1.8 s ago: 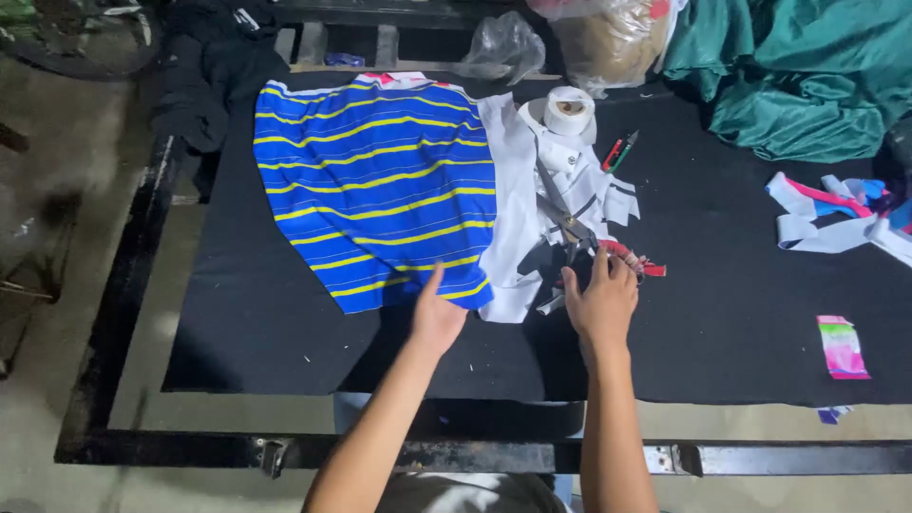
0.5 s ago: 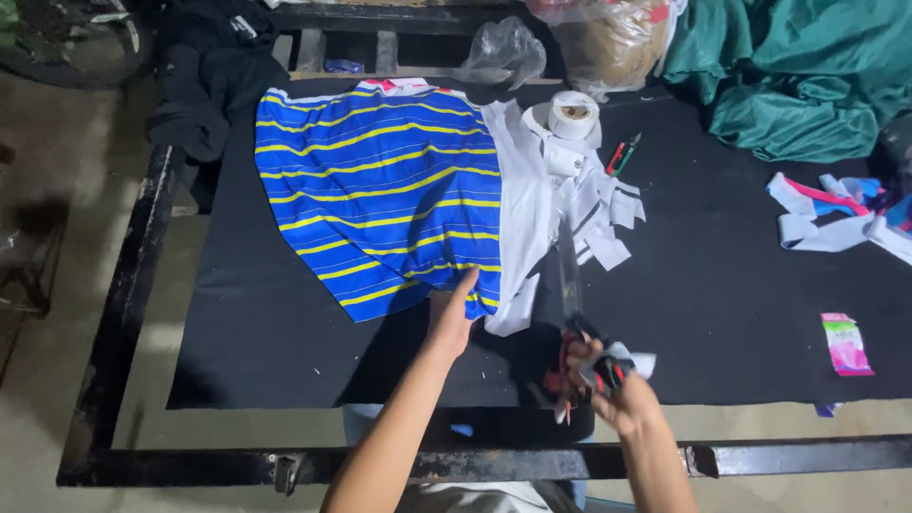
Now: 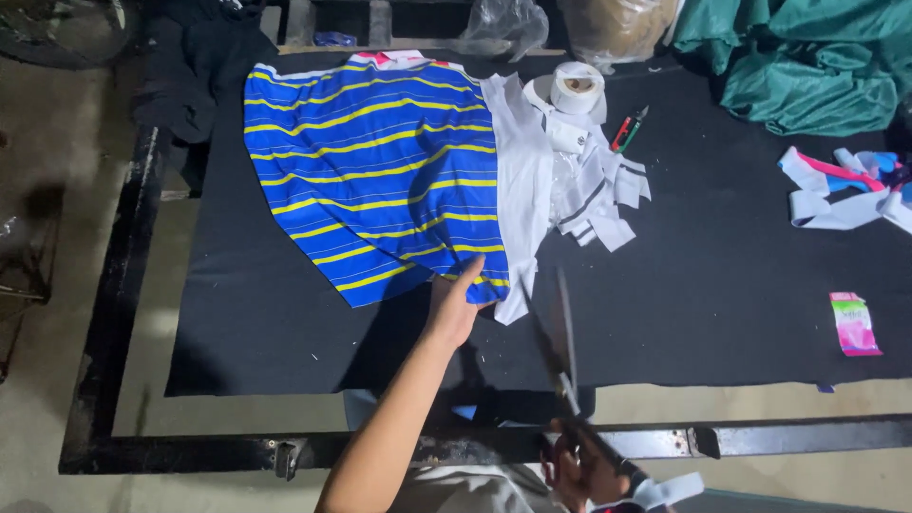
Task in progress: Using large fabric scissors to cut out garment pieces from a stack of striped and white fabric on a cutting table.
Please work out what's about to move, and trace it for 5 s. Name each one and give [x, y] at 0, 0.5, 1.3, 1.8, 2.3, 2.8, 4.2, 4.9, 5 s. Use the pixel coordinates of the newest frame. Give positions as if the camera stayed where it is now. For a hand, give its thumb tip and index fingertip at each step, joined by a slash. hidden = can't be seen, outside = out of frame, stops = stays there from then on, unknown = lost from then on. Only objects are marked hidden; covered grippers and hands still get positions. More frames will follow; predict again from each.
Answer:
large fabric scissors with red-wrapped handle: [567, 392] [540, 395] [532, 363] [520, 355] [519, 351] [518, 349] [520, 344] [524, 357] [517, 367]
left hand: [479, 256]/[468, 236] [483, 257]/[470, 244] [502, 275]/[479, 252] [493, 269]/[478, 247] [492, 268]/[478, 243] [490, 268]/[480, 247] [494, 269]/[480, 245] [475, 258]/[467, 245] [470, 254]/[457, 259]
right hand: [581, 428]/[556, 426] [554, 428]/[531, 422] [536, 399]/[522, 394] [526, 402]/[509, 377] [527, 392]/[508, 380] [521, 398]/[506, 376] [516, 395]/[509, 374] [549, 439]/[511, 391] [554, 445]/[506, 408]

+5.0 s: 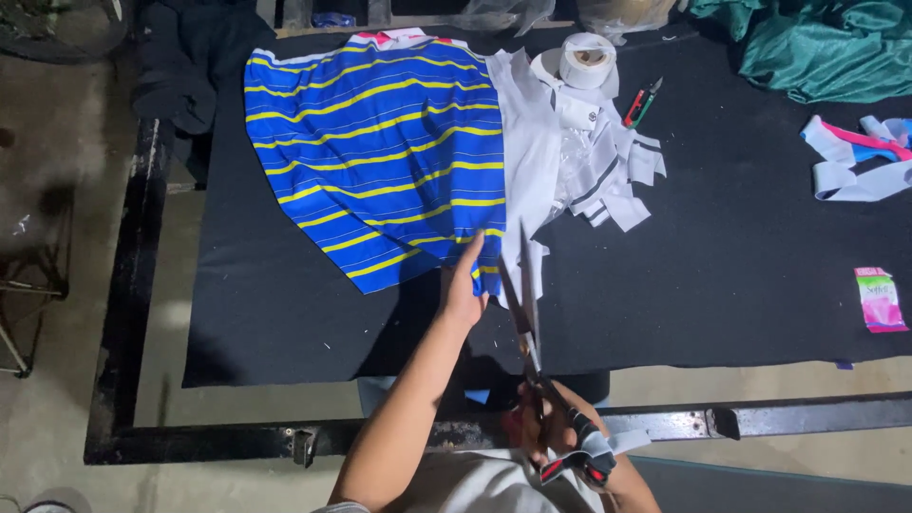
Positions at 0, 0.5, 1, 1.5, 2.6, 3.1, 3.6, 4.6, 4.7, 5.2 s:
large fabric scissors with red-wrapped handle: [527, 351] [536, 375] [526, 365] [524, 354] [509, 295] [509, 286] stops
left hand: [476, 236]/[463, 243] [470, 230]/[441, 223] [477, 236]/[450, 225] [483, 241]/[455, 229] [500, 244]/[482, 243] [502, 245]/[484, 238] [501, 247]/[477, 243] [500, 249]/[482, 236] stops
right hand: [567, 428]/[517, 391] [595, 465]/[508, 415] [557, 450]/[550, 458] [523, 412]/[505, 389] [499, 344]/[495, 330] [501, 334]/[497, 328] [501, 334]/[496, 333] [497, 325]/[496, 326] stops

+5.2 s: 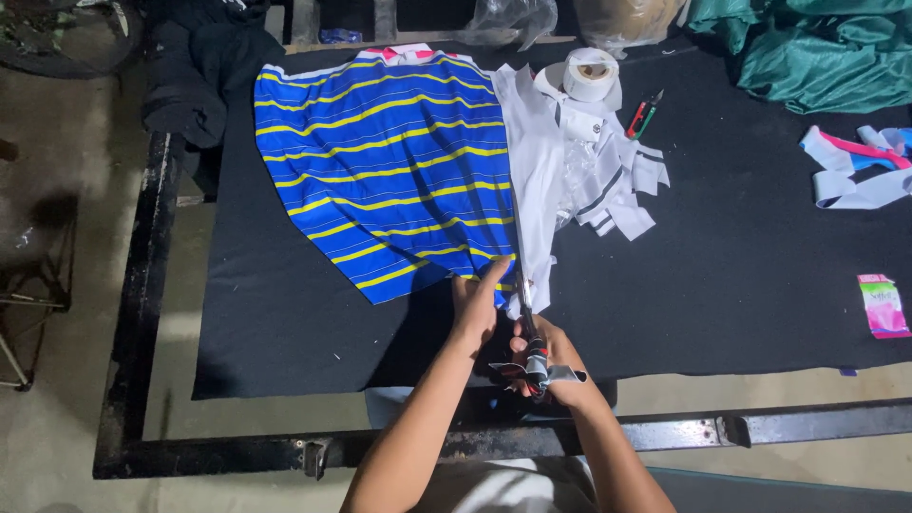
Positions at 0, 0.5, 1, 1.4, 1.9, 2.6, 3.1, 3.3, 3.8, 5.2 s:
large fabric scissors with red-wrapped handle: [523, 292] [525, 289] [522, 279] [523, 281] [571, 356] [608, 322] [652, 264] stops
left hand: [512, 257]/[488, 242] [513, 260]/[496, 251] [513, 261]/[500, 258] [516, 261]/[501, 251] [488, 250]/[471, 244] [463, 238]/[464, 240] [476, 233]/[470, 248] [474, 233]/[468, 251] [480, 232]/[474, 260] [491, 232]/[464, 219]
right hand: [503, 337]/[506, 337] [517, 331]/[511, 330] [511, 316]/[508, 322] [502, 315]/[505, 326] [605, 421]/[546, 386] [584, 373]/[590, 352] [627, 319]/[661, 294] [582, 274]/[600, 241] [533, 223]/[540, 220] [558, 200]/[554, 189]

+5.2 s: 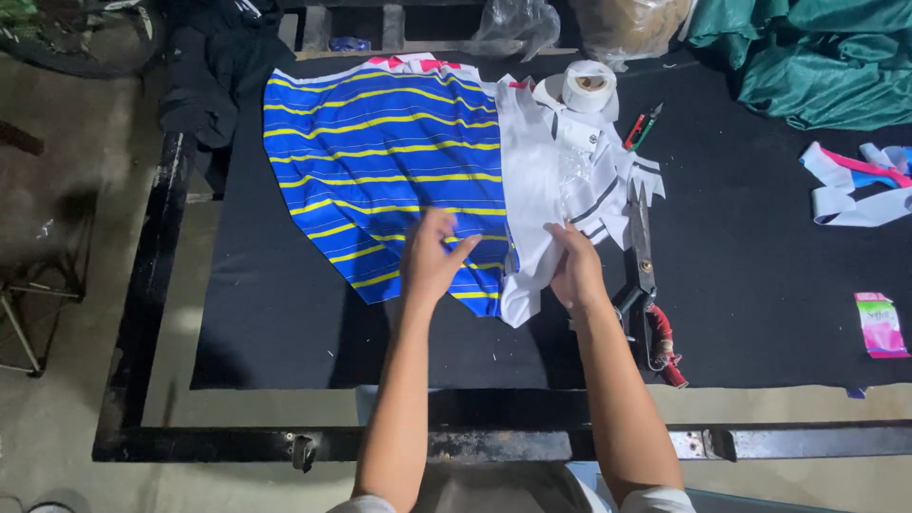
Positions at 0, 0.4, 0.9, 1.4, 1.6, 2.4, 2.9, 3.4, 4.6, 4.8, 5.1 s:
blue and yellow striped fabric with white border: [413, 188] [415, 184] [417, 187] [419, 191] [421, 191] [425, 199] [426, 198] [432, 193] [444, 205] [453, 209] [470, 211]
left hand: [481, 238]/[457, 224] [483, 229]/[473, 228] [479, 228]/[484, 234] [501, 230]/[494, 232] [494, 226]/[489, 231] [491, 223]/[489, 233] [488, 226]/[470, 224] [435, 198]/[430, 202] [318, 201]/[347, 184] [277, 215]/[309, 188] [274, 207]/[285, 189]
right hand: [544, 208]/[544, 197] [519, 235]/[521, 218] [522, 234]/[526, 217] [530, 219]/[525, 226] [535, 214]/[530, 231] [525, 244]/[527, 257] [538, 251]/[555, 272] [566, 251]/[580, 268] [597, 200]/[600, 207] [635, 224]/[634, 192] [666, 226]/[667, 198]

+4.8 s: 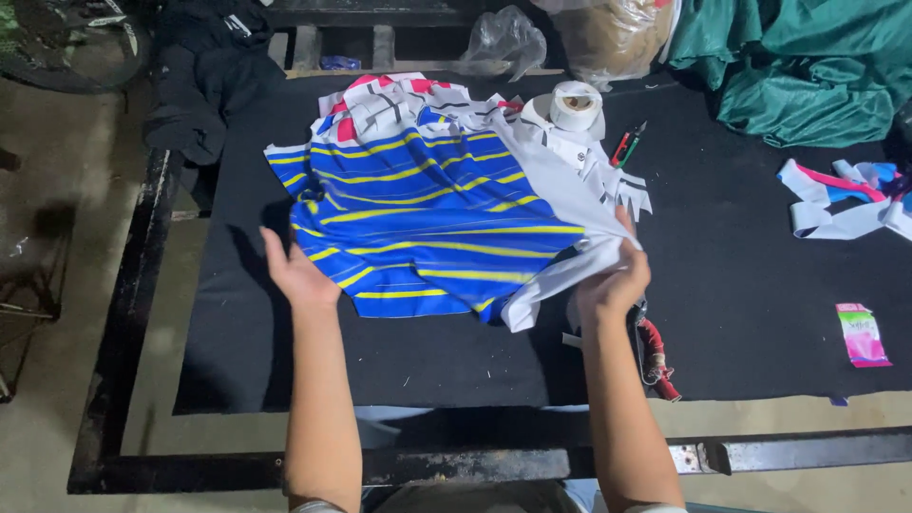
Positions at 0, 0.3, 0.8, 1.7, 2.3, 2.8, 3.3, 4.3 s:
blue and yellow striped fabric with white border: [445, 225] [462, 227] [522, 253] [480, 186] [435, 174] [438, 192] [440, 197] [449, 218]
left hand: [265, 233]/[299, 205] [263, 225]/[274, 206] [322, 223]/[302, 226] [270, 58]/[292, 51] [216, 178]/[239, 179] [423, 250]/[389, 222] [296, 260]/[300, 254] [402, 222]/[387, 216]
right hand: [624, 239]/[621, 208] [654, 241]/[653, 214] [695, 243]/[700, 234] [755, 111]/[721, 106] [643, 174]/[624, 180] [594, 231]/[597, 232] [598, 253]/[583, 237] [573, 210]/[591, 204]

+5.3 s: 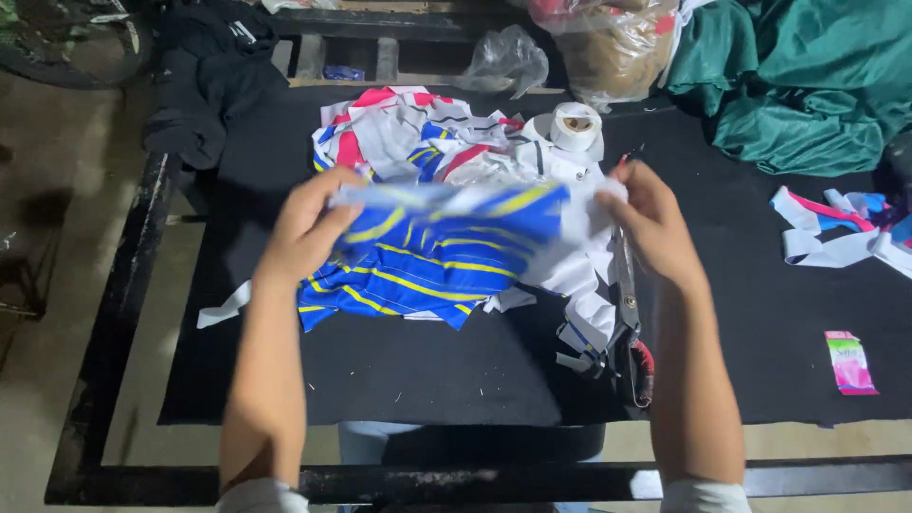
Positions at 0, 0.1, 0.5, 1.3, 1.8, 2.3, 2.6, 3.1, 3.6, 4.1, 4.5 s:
large fabric scissors with red-wrapped handle: [628, 308] [628, 308] [628, 308] [628, 308] [628, 308] [628, 308] [628, 308] [614, 307] [615, 321] [620, 338] [624, 355]
blue and yellow striped fabric with white border: [449, 245] [456, 268] [431, 214] [414, 226] [414, 234] [413, 232] [415, 229] [418, 230] [415, 232] stops
left hand: [360, 205]/[367, 191] [357, 232]/[365, 223] [349, 133]/[341, 143] [501, 232]/[498, 183] [498, 271]/[492, 222] [503, 256]/[482, 211] [504, 257]/[489, 216] [506, 310]/[482, 295] [490, 308]/[486, 299] [501, 297]/[483, 303] [497, 314]/[498, 303]
right hand: [598, 190]/[604, 187] [603, 221]/[608, 209] [573, 153]/[567, 128] [501, 225]/[506, 190] [498, 220]/[516, 224] [518, 130]/[522, 123] [528, 141]/[539, 121] [611, 335]/[633, 330] [600, 379]/[629, 365] [625, 368]/[636, 357] [648, 371]/[621, 362]

